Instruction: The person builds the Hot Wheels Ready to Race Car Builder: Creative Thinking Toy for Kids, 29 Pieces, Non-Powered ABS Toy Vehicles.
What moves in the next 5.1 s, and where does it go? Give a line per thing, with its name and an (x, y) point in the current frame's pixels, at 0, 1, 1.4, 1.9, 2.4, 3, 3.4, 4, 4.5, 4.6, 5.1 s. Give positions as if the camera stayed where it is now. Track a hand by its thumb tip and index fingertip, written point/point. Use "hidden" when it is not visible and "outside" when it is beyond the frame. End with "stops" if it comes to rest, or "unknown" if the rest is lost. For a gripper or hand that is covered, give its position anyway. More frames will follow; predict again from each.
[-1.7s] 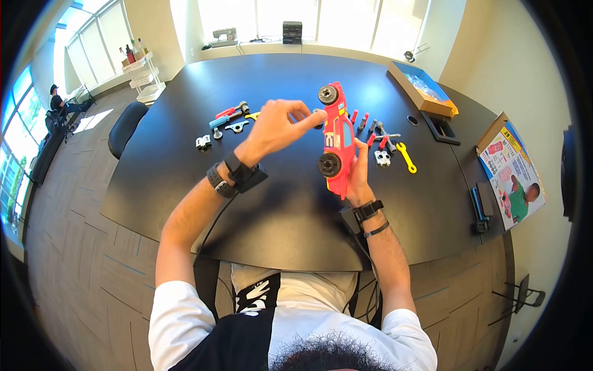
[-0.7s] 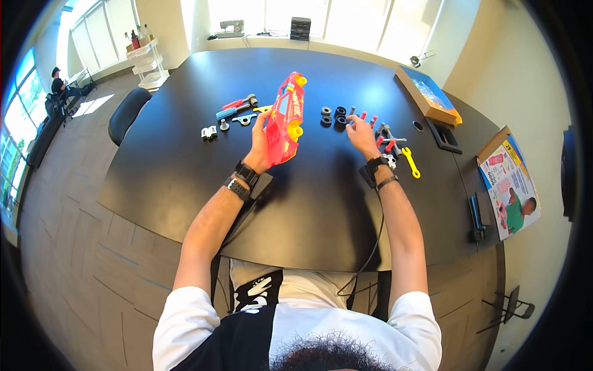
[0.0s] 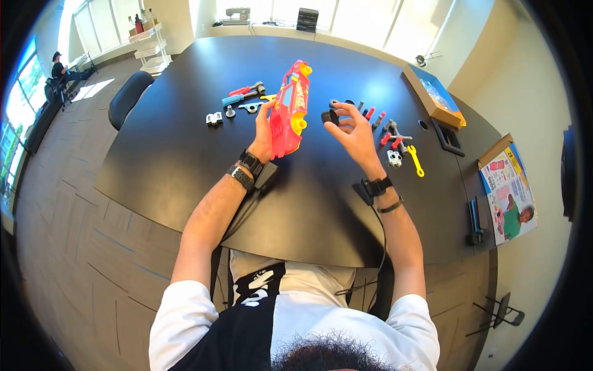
black toy tire: (330, 117) (305, 128) (307, 133) (305, 129) (305, 130) (307, 130) (308, 132) (304, 128) (306, 131) stops
black wheel rim: (334, 114) (334, 114) (334, 114) (333, 117) (321, 128) (310, 130) (309, 132) (304, 128) (307, 131) stops
right hand: (327, 122)/(333, 107) (346, 125)/(350, 137) (334, 119)/(335, 110) (332, 122)/(336, 108) (319, 138)/(323, 117) (306, 134)/(319, 121) (311, 140)/(312, 122) (327, 130)/(328, 143) (366, 110)/(367, 100) (365, 112)/(364, 103) (358, 127)/(355, 123)

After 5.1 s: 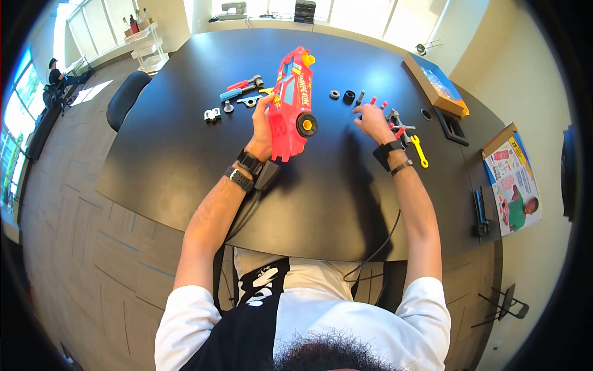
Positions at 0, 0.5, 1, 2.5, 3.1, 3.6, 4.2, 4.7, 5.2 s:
black toy tire: (348, 96) (348, 96) (348, 96) (348, 96) (348, 96) (348, 96) (348, 96) (346, 101) (343, 69)
black toy bolt: (359, 115) (335, 124) (321, 133) (332, 136) (330, 136) (328, 135) (316, 129) (309, 124) (320, 133)
right hand: (359, 118)/(357, 114) (337, 114)/(335, 102) (317, 128)/(323, 121) (322, 133)/(323, 122) (319, 137)/(323, 125) (317, 133)/(325, 121) (342, 103)/(344, 101) (348, 103)/(351, 99) (341, 72)/(345, 59)

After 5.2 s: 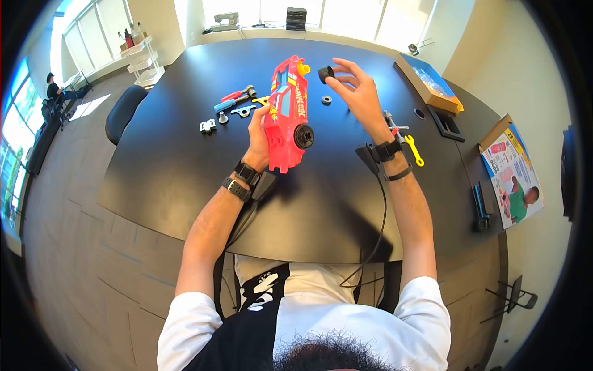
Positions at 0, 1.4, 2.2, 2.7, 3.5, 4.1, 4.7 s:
black toy tire: (326, 74) (293, 65) (305, 68) (305, 67) (297, 65) (293, 66) (301, 69)
gray wheel rim: (326, 100) (327, 106) (310, 69) stops
gray toy bolt: (352, 100) (352, 100) hidden hidden hidden (336, 86) (309, 70)
right hand: (329, 78)/(331, 64) (326, 105)/(326, 99) (317, 75)/(305, 48) (310, 75)/(309, 59) (350, 84)/(349, 78) (331, 90)/(333, 88) (314, 68)/(313, 60)

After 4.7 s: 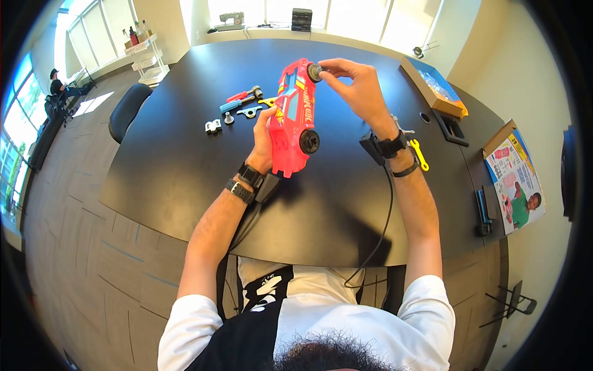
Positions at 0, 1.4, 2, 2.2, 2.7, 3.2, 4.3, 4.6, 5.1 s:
red toy car body: (295, 118) (297, 119) (301, 111) (306, 109) (304, 114) stops
silver toy engine with two holes: (399, 153) (399, 153) (399, 153) (399, 153) (397, 154) (352, 137) (316, 136) stops
red toy screw: (387, 134) (387, 134) (387, 134) (387, 134) (387, 134) (387, 134) (387, 134) (375, 132) (335, 124)
left hand: (273, 102)/(298, 102) (280, 103)/(302, 105) (281, 97)/(298, 96) (281, 94)/(303, 96) (284, 98)/(305, 99) (283, 98)/(303, 99) (299, 109)/(301, 95) (285, 101)/(303, 98) (284, 101)/(305, 101)
right hand: (323, 70)/(321, 62) (324, 75)/(331, 73) (330, 119)/(331, 119) (333, 133)/(329, 118) (391, 141)/(403, 140) (344, 140)/(364, 138) (384, 124)/(387, 119) (379, 141)/(376, 139) (336, 127)/(337, 119)

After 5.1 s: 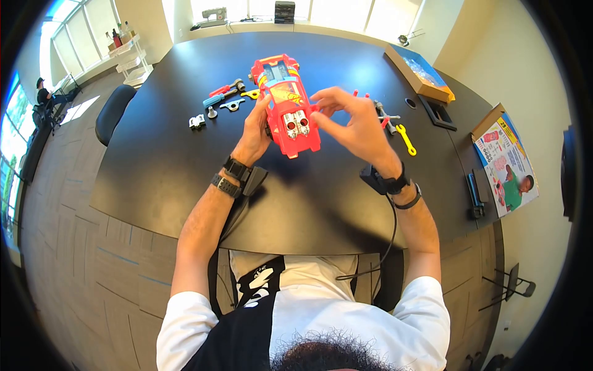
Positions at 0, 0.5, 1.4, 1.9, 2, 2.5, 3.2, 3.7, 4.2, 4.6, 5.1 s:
red toy screw: (314, 109) (293, 126) stops
red toy screw: (385, 122) (385, 122) (385, 122) (385, 122) (385, 122) (385, 122) (361, 114) (338, 106) (303, 127) stops
right hand: (316, 112)/(317, 105) (297, 129)/(299, 120) (290, 132)/(301, 119) (287, 135)/(304, 125) (283, 137)/(300, 124) (293, 131)/(302, 127) (382, 123)/(386, 120) (340, 112)/(341, 108) (308, 130)/(305, 117) (315, 138)/(320, 121) (303, 141)/(318, 119)

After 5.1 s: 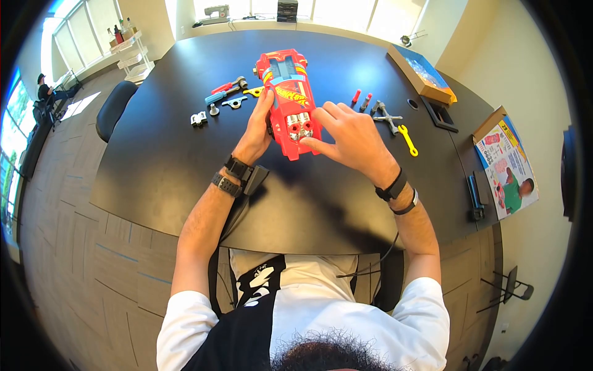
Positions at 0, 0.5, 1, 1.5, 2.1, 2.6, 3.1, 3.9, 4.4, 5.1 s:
red toy car body: (288, 104) (289, 104) (294, 107) (296, 107) (300, 109) (317, 113) (312, 117) stops
silver toy engine with two holes: (299, 126) (300, 128) (302, 133) (301, 134) (306, 134) (317, 135) (315, 140) (312, 142) stops
red toy screw: (295, 129) (295, 130) (297, 136) (298, 137) (301, 136) (312, 135) (309, 141) (306, 145) stops
red toy screw: (307, 126) (308, 128) (309, 134) (311, 134) (313, 135) (325, 136) (325, 141) (321, 143) stops
silver ribbed toy engine cover: (198, 118) (198, 118) (198, 118) (198, 118) (198, 118) (198, 118) (196, 115) (311, 81) stops
left hand: (270, 88)/(283, 83) (271, 89)/(282, 84) (276, 91)/(286, 83) (277, 92)/(285, 82) (278, 89)/(297, 89) (208, 103)/(198, 91) (202, 118)/(195, 106) (313, 94)/(311, 69) (305, 70)/(296, 70) (311, 87)/(303, 69)
right hand: (305, 139)/(321, 118) (308, 132)/(320, 121) (316, 138)/(322, 128) (310, 134)/(317, 127) (321, 108)/(308, 111) (336, 114)/(324, 114) (334, 116)/(322, 116) (328, 119)/(318, 119) stops

